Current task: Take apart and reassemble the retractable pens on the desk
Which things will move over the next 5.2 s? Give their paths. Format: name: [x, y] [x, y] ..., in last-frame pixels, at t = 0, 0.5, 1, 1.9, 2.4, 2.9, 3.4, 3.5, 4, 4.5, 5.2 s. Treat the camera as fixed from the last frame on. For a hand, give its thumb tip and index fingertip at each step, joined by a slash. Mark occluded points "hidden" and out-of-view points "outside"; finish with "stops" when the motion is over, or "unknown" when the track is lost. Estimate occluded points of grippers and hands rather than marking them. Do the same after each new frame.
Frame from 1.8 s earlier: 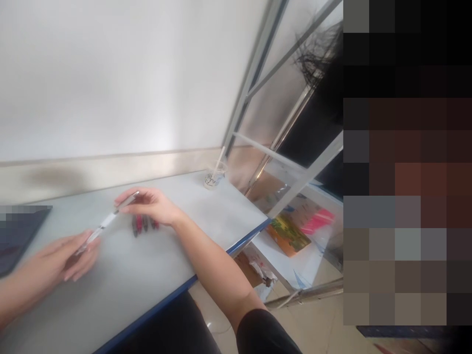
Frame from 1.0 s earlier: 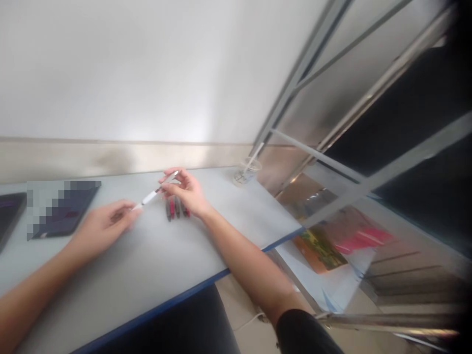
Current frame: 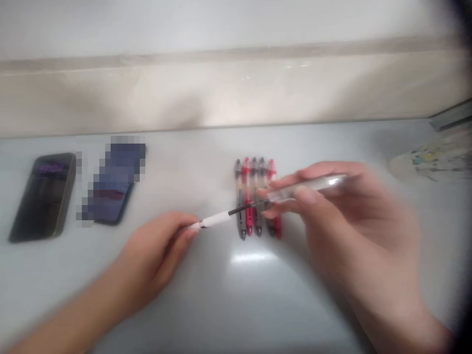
white retractable pen: [236, 210] [229, 224] [214, 209] [203, 212] [204, 215] [212, 212] [218, 186] [213, 183] [217, 190] stops
left hand: [190, 231]/[197, 234] [194, 235]/[205, 246] [196, 230]/[191, 229] [181, 226]/[185, 219] [186, 228]/[188, 225] [200, 214]/[196, 218] [242, 153]/[222, 149] [232, 149]/[218, 148] [235, 160]/[224, 155] [233, 163]/[222, 160] [233, 164]/[223, 161]
right hand: [294, 191]/[298, 178] [251, 227]/[249, 218] [274, 233]/[269, 218] [246, 224]/[252, 241] [235, 248]/[249, 249] [235, 254]/[254, 260] [271, 228]/[269, 227] [299, 191]/[290, 205] [280, 201]/[307, 224] [272, 208]/[287, 223] [275, 205]/[281, 220]

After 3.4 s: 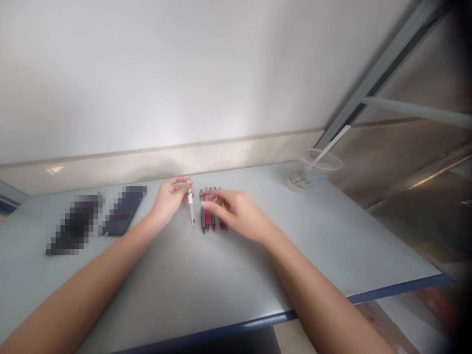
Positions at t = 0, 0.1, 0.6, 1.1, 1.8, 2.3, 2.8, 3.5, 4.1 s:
red retractable pen: [223, 214] [223, 214] [223, 214] [223, 214] [223, 214] [223, 214] [214, 208] [211, 199] [197, 194]
left hand: [197, 181]/[191, 182] [194, 181]/[190, 183] [197, 187]/[194, 187] [197, 189]/[194, 190] [198, 190]/[195, 191] [198, 189]/[197, 190] [200, 195]/[199, 190] [212, 235]/[213, 207] [186, 206]/[184, 189]
right hand: [203, 204]/[211, 213] [218, 191]/[223, 203] [225, 207]/[239, 217] [223, 213]/[232, 221] [225, 211]/[231, 221] [225, 223]/[232, 229] [219, 219]/[225, 225] [214, 207]/[222, 214] [208, 189]/[218, 194]

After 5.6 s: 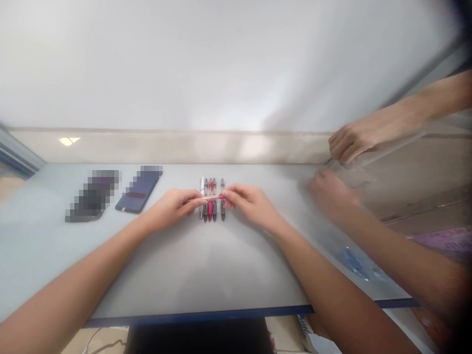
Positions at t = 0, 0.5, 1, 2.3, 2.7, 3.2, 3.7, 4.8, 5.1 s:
red retractable pen: [215, 198] [218, 199] [222, 196] [216, 195] [217, 195] [216, 199] [213, 200] [219, 211] [229, 206]
left hand: [205, 201]/[199, 211] [208, 198]/[190, 221] [209, 203]/[202, 221] [205, 200]/[203, 209] [204, 200]/[204, 204] [206, 202]/[204, 209] [207, 203]/[206, 209] [218, 211]/[206, 209] [222, 186]/[218, 183]
right hand: [223, 192]/[221, 199] [225, 200]/[229, 197] [233, 191]/[235, 188] [227, 187]/[237, 199] [224, 196]/[226, 191] [227, 191]/[234, 211] [220, 200]/[227, 213] [218, 212]/[212, 189] [225, 205]/[220, 180]

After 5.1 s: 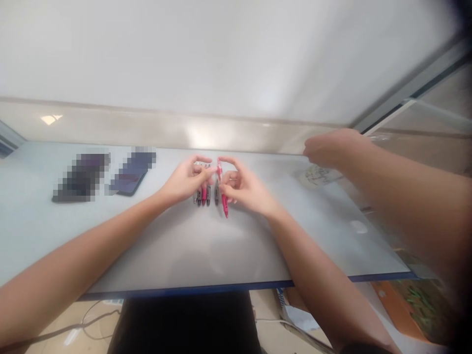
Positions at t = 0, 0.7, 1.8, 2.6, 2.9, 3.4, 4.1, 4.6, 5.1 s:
red retractable pen: [223, 191] [229, 177] [230, 182] [229, 182] [231, 177] [231, 181] [235, 179] [233, 181] [234, 184]
black retractable pen: [217, 189] [217, 189] [215, 175] [182, 174] [186, 176] [185, 179] [187, 185] stops
left hand: [217, 170]/[213, 167] [221, 184]/[214, 189] [216, 173]/[208, 182] [192, 177]/[191, 181] [193, 175]/[185, 163] [193, 177]/[174, 152] [196, 178]/[180, 154] [197, 180]/[183, 160] [197, 180]/[184, 157]
right hand: [219, 189]/[216, 164] [227, 169]/[229, 156] [226, 173]/[229, 162] [224, 171]/[227, 161] [227, 167]/[232, 158] [228, 169]/[230, 158] [232, 167]/[233, 158] [231, 168]/[235, 159] [229, 174]/[229, 166]

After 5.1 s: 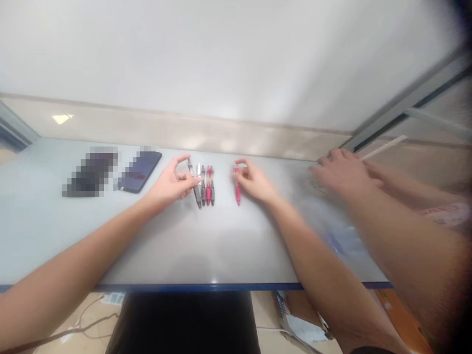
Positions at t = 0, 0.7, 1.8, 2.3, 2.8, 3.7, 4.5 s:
red retractable pen: [237, 185] [235, 185] [251, 187] stops
black retractable pen: [195, 184] [196, 187] [214, 182] [213, 184] [214, 183] [212, 186] [216, 183]
left hand: [202, 179]/[190, 157] [201, 178]/[192, 162] [203, 187]/[196, 191] [204, 187]/[196, 202] stops
right hand: [233, 175]/[233, 168] [231, 174]/[230, 167] [223, 170]/[243, 193] [228, 178]/[232, 195] [224, 181]/[225, 189] [223, 183]/[224, 183] [224, 182]/[225, 179]

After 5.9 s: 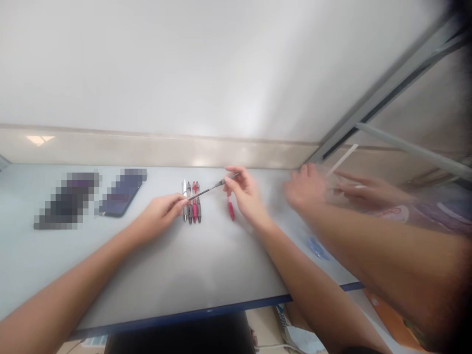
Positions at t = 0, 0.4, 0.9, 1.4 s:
black retractable pen: [206, 191] [199, 197] [198, 200] [197, 202]
right hand: [225, 177]/[226, 171] [214, 187]/[212, 183] [207, 199]/[211, 201] [210, 196]/[214, 208]

